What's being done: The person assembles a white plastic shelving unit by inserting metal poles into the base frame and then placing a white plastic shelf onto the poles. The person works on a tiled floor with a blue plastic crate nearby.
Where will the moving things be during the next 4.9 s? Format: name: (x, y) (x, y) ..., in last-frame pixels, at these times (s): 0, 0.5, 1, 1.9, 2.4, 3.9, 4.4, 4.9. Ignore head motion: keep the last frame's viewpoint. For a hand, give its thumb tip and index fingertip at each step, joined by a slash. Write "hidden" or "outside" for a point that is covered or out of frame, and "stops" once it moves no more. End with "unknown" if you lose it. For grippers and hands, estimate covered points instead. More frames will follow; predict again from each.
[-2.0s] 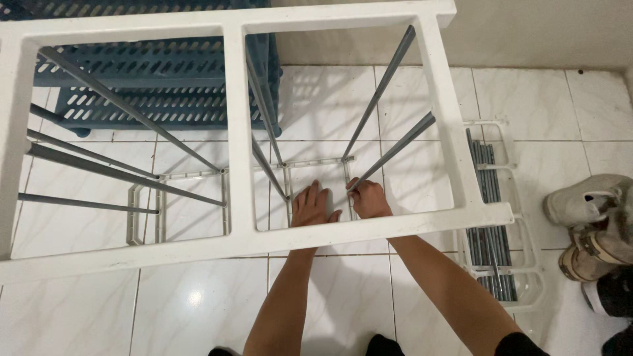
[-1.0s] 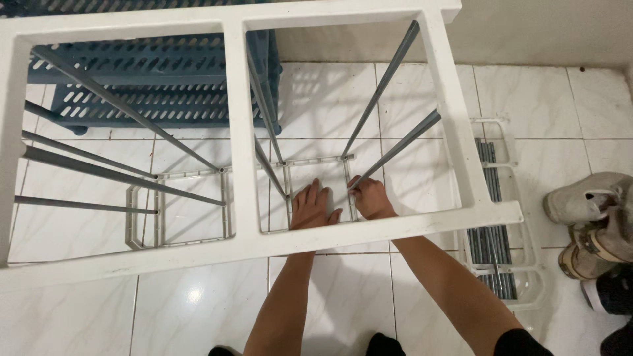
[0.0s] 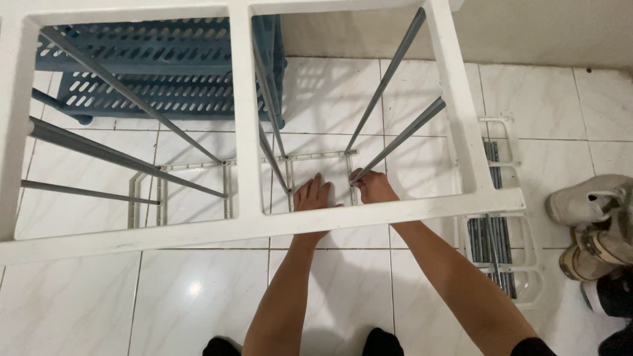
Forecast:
white plastic rack frame with gray poles attached: (246, 114) (248, 112) (239, 119) (226, 88) (231, 81) (234, 83) stops
white plastic base frame: (228, 196) (228, 196) (228, 196) (253, 199) (248, 201) stops
left hand: (343, 205)/(328, 183) (343, 205)/(328, 182) (341, 207)/(328, 183) (338, 209)/(334, 189) (339, 223)/(342, 218) stops
right hand: (357, 180)/(353, 178) (358, 182)/(354, 179) (358, 183)/(355, 178) (363, 227)/(357, 213) (357, 219)/(352, 216) (351, 226)/(351, 217) (353, 220)/(354, 219) (356, 219)/(356, 218)

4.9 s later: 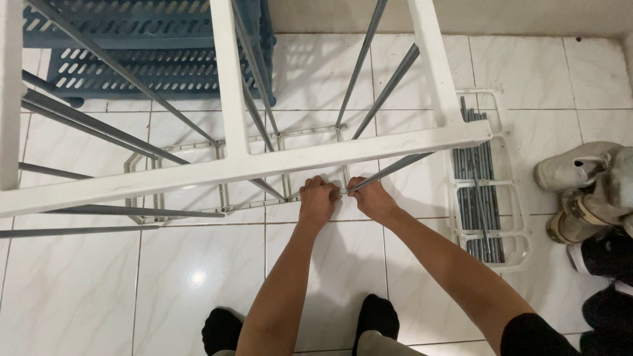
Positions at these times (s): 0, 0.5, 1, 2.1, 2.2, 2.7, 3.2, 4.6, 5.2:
white plastic rack frame with gray poles attached: (228, 61) (265, 62) (268, 44) (265, 45) (262, 47) (248, 42) (249, 30) (258, 85) (269, 122)
white plastic base frame: (244, 178) (240, 179) (239, 180) (233, 179) (233, 179) (233, 179) (233, 179) (232, 187) (235, 180)
left hand: (335, 198)/(337, 191) (335, 197)/(337, 192) (324, 207)/(325, 195) (291, 170)/(284, 161) (290, 169)/(280, 160) (287, 174)/(286, 167) (290, 176)/(285, 171) (317, 195)/(306, 185) (338, 175)/(333, 145)
right hand: (352, 193)/(352, 192) (352, 194)/(350, 193) (366, 180)/(364, 173) (351, 160)/(348, 155) (351, 159)/(347, 152) (348, 162)/(345, 158) (343, 165)/(344, 163) (356, 156)/(363, 144) (357, 144)/(356, 140)

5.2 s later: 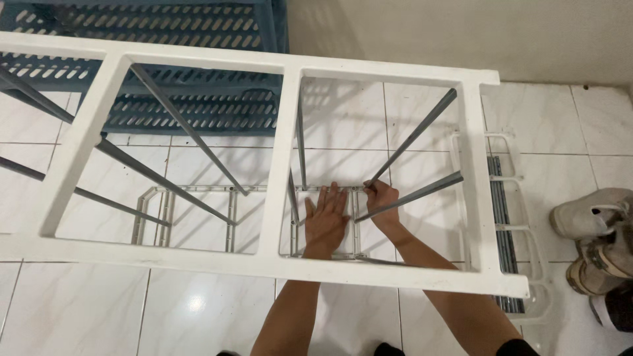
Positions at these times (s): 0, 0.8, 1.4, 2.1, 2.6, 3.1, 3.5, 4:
white plastic rack frame with gray poles attached: (282, 163) (278, 169) (281, 170) (288, 175) (281, 146) (258, 129) (268, 104) (303, 66)
left hand: (348, 218)/(345, 188) (347, 219)/(345, 189) (348, 218)/(345, 188) (347, 218)/(344, 190) (342, 226)/(340, 193) (329, 252)/(332, 235) (321, 263)/(323, 256) (335, 247)/(340, 232)
right hand: (368, 186)/(366, 182) (365, 184)/(363, 180) (356, 184)/(355, 180) (356, 185)/(355, 182) (355, 190)/(353, 182) (360, 271)/(358, 225) (348, 253)/(357, 243) (373, 231)/(373, 225)

